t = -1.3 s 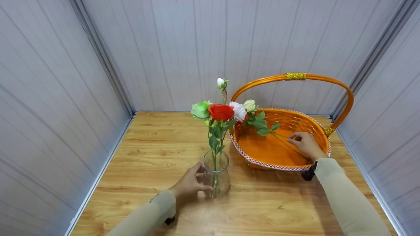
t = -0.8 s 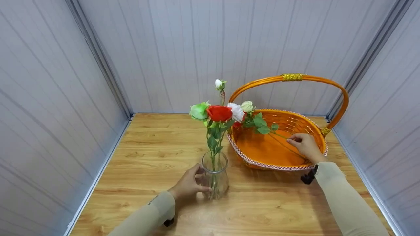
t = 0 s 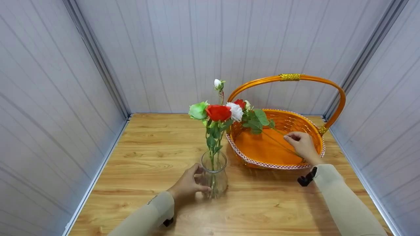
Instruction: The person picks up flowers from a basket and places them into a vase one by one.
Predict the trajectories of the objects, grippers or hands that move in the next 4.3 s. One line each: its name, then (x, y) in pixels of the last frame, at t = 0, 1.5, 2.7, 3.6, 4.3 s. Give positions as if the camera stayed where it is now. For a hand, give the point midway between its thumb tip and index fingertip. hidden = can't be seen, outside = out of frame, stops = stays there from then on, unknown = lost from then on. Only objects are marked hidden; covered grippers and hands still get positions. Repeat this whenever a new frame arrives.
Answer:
red rose with leafy stem: (259, 119) (255, 107) (272, 119) (289, 120) (291, 117)
right hand: (282, 136) (272, 136) (261, 145) (261, 145) (256, 143)

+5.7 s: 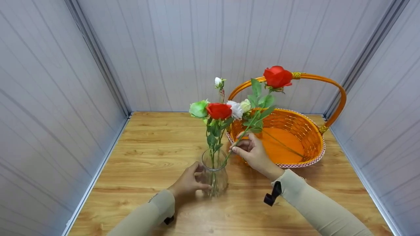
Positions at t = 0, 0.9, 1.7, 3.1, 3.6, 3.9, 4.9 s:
red rose with leafy stem: (259, 111) (231, 114) (219, 126) (211, 139) stops
right hand: (232, 142) (222, 146) (217, 156) (244, 149) (254, 147) (259, 145) (272, 140)

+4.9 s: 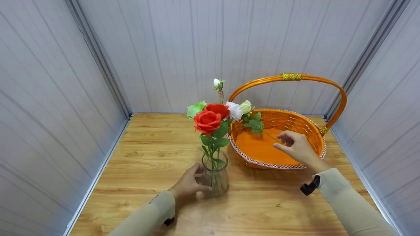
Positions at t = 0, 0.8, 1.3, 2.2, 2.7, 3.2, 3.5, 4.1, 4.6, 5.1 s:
cream rose with leafy stem: (257, 126) (257, 126) (257, 126) (257, 126) (257, 126) (257, 126) (257, 126) (261, 124) (259, 123) (260, 118)
right hand: (273, 141) (283, 142) (286, 142) (281, 141) (280, 145) (279, 148) (279, 149) (280, 147) (281, 141) (279, 136)

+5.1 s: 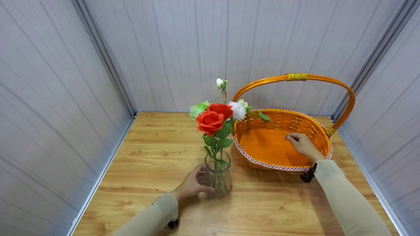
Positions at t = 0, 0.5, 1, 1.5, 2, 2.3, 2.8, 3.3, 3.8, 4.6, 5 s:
cream rose with leafy stem: (264, 118) (264, 116) (265, 116) (263, 113) (265, 108) (268, 107) (276, 112) (293, 119) (302, 124) (297, 120) (290, 116)
right hand: (284, 137) (284, 135) (284, 136) (282, 136) (280, 135) (277, 134) (273, 136) (271, 142) (269, 142) (261, 141) (256, 138)

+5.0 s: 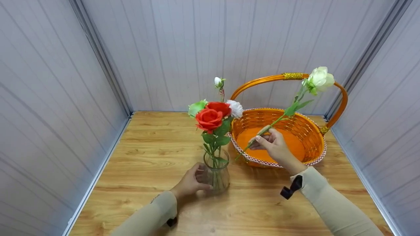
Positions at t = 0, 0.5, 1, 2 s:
cream rose with leafy stem: (287, 113) (276, 111) (258, 113) (230, 119)
right hand: (253, 136) (244, 135) (233, 142) (223, 157)

